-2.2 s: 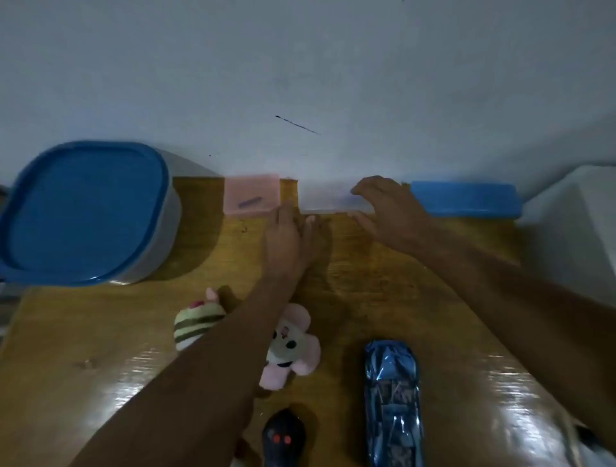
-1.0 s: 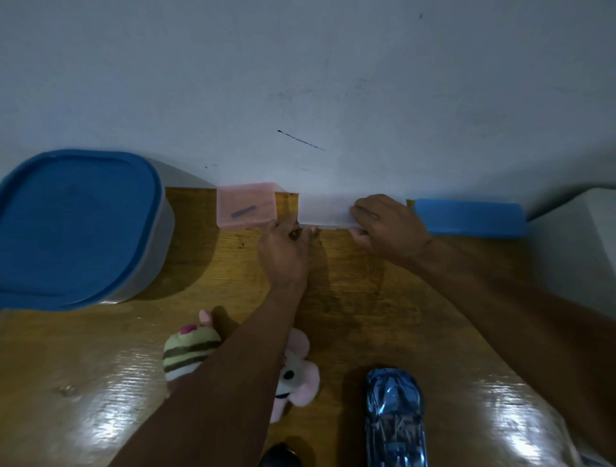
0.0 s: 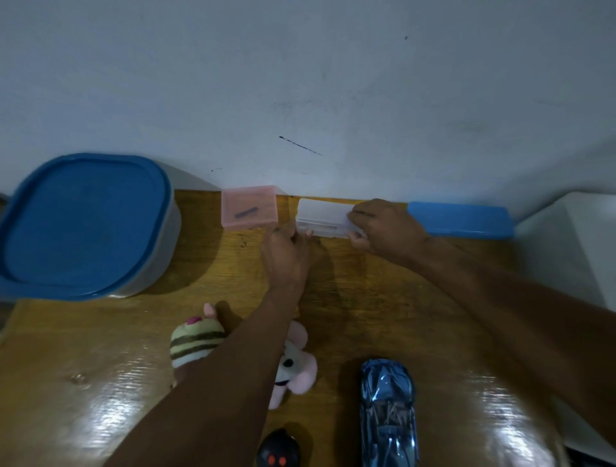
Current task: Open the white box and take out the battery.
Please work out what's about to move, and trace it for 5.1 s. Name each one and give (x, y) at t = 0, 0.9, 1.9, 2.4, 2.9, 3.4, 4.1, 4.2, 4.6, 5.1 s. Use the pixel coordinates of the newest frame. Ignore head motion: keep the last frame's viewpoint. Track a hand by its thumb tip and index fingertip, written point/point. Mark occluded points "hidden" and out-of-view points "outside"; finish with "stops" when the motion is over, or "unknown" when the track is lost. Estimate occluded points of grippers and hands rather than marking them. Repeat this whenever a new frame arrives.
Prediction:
translucent white box: (342, 220) (347, 226) (350, 220) stops
bunch of blue and white batteries: hidden (350, 223) (350, 223) (342, 225) (336, 228) (345, 224) (340, 269) (339, 268) (336, 263) (338, 261)
left hand: (308, 228)/(308, 239) (309, 227)/(303, 230) (315, 228)/(303, 214) stops
right hand: (358, 235)/(359, 221) (372, 205)/(361, 183) (344, 222)/(342, 202) (334, 225)/(332, 212) (324, 230)/(336, 227) (330, 232)/(343, 230) (332, 274)/(333, 257) (335, 272)/(333, 256) (344, 278)/(337, 252) (344, 273)/(339, 247)

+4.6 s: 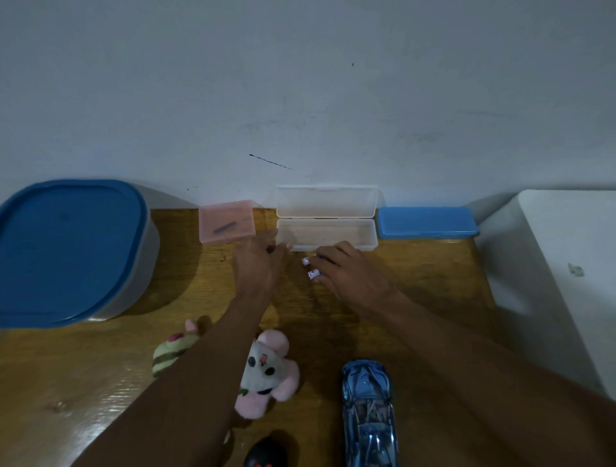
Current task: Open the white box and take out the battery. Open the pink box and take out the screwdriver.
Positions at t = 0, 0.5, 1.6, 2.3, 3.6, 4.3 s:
translucent white box: (326, 231) (327, 230) (326, 230) (327, 231) (318, 222) (318, 222)
left hand: (288, 239)/(274, 226) (288, 238)/(274, 224) (288, 238)/(275, 227) (292, 241)/(280, 230) (237, 255)/(224, 243) (213, 250)/(208, 234)
right hand: (322, 284)/(313, 260) (322, 280)/(315, 255) (343, 209)/(344, 185) (349, 238)/(343, 224) (315, 239)/(309, 218) (248, 243)/(245, 223)

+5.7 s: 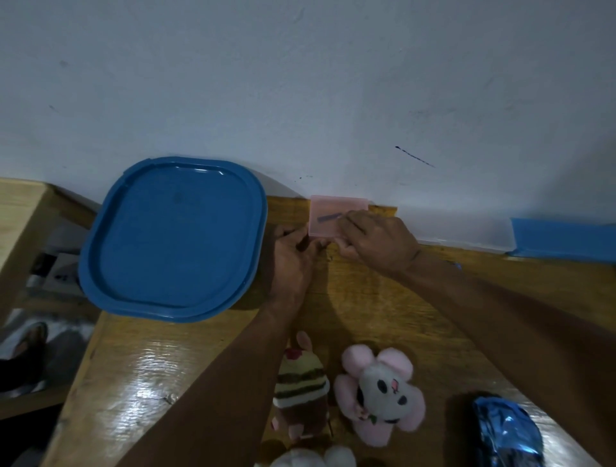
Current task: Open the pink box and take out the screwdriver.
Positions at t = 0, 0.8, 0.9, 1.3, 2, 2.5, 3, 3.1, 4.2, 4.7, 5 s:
small black screwdriver: (330, 217) (330, 217) (330, 217) (330, 217) (330, 217) (330, 217) (330, 217) (330, 217) (341, 227) (467, 264) (560, 365)
left hand: (323, 235)/(319, 225) (322, 234)/(316, 228) (321, 233)/(315, 227) (321, 230)/(319, 224) (320, 228)/(321, 234) (314, 230)/(315, 228) (313, 232)/(312, 229) (312, 233)/(312, 228) (313, 241)/(315, 245) (423, 319)/(406, 275) (539, 428)/(500, 358)
right hand: (340, 229)/(344, 219) (342, 225)/(346, 219) (339, 227)/(346, 219) (339, 225)/(342, 207) (346, 216)/(349, 207) (360, 193)/(359, 175) (353, 212)/(345, 207) (349, 222)/(343, 218) (351, 231)/(350, 230) (471, 282)/(460, 276) (588, 376)/(558, 363)

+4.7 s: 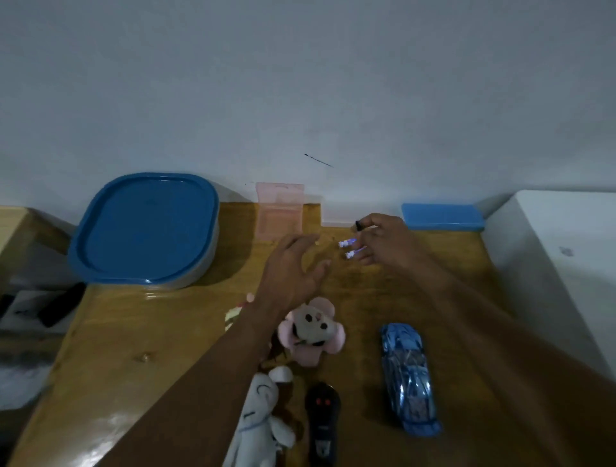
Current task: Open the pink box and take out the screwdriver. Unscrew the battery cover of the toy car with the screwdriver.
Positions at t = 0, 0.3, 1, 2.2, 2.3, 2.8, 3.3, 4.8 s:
small black screwdriver: (359, 226) (433, 292) (533, 406) (519, 398) (528, 398) (571, 360) (598, 304) (550, 295)
shiny blue toy car: (409, 378) (409, 378) (398, 356) (396, 350) (401, 351) (446, 346) (446, 339) (450, 314)
black battery cover: hidden hidden hidden (408, 360) (413, 361) (464, 353) (465, 344) (466, 323)
left hand: (329, 261)/(318, 236) (402, 315)/(380, 280) (441, 391)/(421, 334) (404, 364)/(403, 336) (407, 363)/(401, 332) (461, 364)/(451, 307) (464, 367)/(450, 300) (454, 349)/(452, 267)
right hand: (359, 235)/(353, 232) (433, 283)/(417, 279) (513, 387)/(500, 381) (497, 370)/(486, 361) (505, 368)/(495, 360) (548, 338)/(534, 331) (558, 294)/(544, 283) (521, 284)/(535, 255)

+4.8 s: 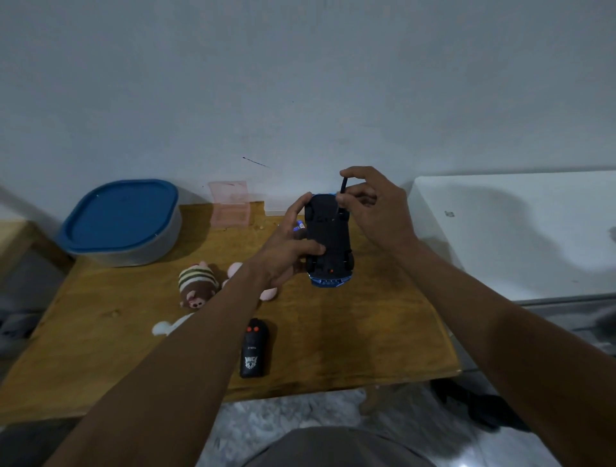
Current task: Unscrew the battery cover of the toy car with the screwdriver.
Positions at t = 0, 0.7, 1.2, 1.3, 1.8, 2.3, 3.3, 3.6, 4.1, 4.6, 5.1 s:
small black screwdriver: (343, 188) (341, 186) (343, 184) (342, 184) (343, 183) (346, 179) (341, 181) (342, 181) (343, 182) (370, 217) (398, 279)
shiny blue toy car: (328, 240) (329, 239) (329, 239) (329, 239) (328, 237) (327, 236) (327, 238) (326, 237) (326, 237) (337, 267) (357, 298)
black battery cover: (329, 236) (329, 234) (330, 234) (330, 234) (329, 232) (328, 231) (327, 232) (327, 231) (326, 231) (337, 262) (358, 294)
left hand: (322, 254)/(316, 200) (322, 251)/(316, 197) (321, 251)/(316, 196) (321, 251)/(316, 197) (322, 250)/(316, 195) (321, 247)/(316, 194) (320, 250)/(314, 195) (319, 249)/(315, 195) (319, 249)/(312, 195) (331, 278)/(326, 228) (354, 310)/(346, 261)
right hand: (342, 194)/(344, 173) (341, 188)/(342, 173) (342, 185)/(340, 170) (339, 186)/(340, 170) (340, 185)/(339, 169) (342, 182)/(345, 172) (334, 185)/(342, 174) (337, 183)/(342, 175) (341, 183)/(341, 177) (374, 210)/(370, 201) (396, 277)/(391, 270)

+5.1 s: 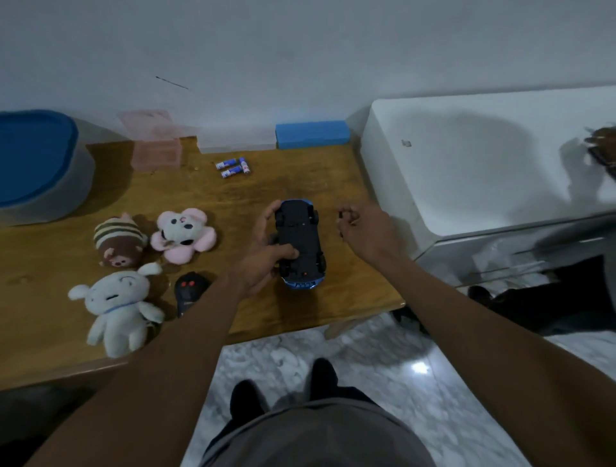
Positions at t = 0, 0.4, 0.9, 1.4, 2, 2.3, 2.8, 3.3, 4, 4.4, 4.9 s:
small black screwdriver: (341, 221) (351, 248) (356, 253) (358, 267) stops
shiny blue toy car: (299, 244) (301, 249) (299, 247) (294, 238) (271, 212) (272, 212) (249, 210) (254, 212) (268, 220) (284, 232) (284, 243)
black battery cover: (300, 240) (301, 245) (300, 243) (295, 234) (269, 205) (270, 206) (247, 201) (254, 201) (286, 196) (336, 232) (341, 264)
left hand: (296, 257)/(286, 204) (298, 261)/(287, 209) (295, 260)/(285, 207) (293, 253)/(280, 195) (273, 234)/(256, 164) (273, 233)/(257, 163) (248, 233)/(226, 154) (253, 236)/(229, 158) (267, 243)/(247, 168) (284, 256)/(266, 185) (285, 264)/(264, 198)
right hand: (342, 218)/(337, 210) (347, 247)/(350, 242) (349, 254)/(355, 252) (348, 230)/(353, 228) (270, 198)/(263, 178) (267, 199)/(262, 181) (245, 184)/(240, 175) (277, 186)/(247, 178) (306, 183)/(279, 172) (354, 223)/(334, 214) (357, 246)/(336, 251)

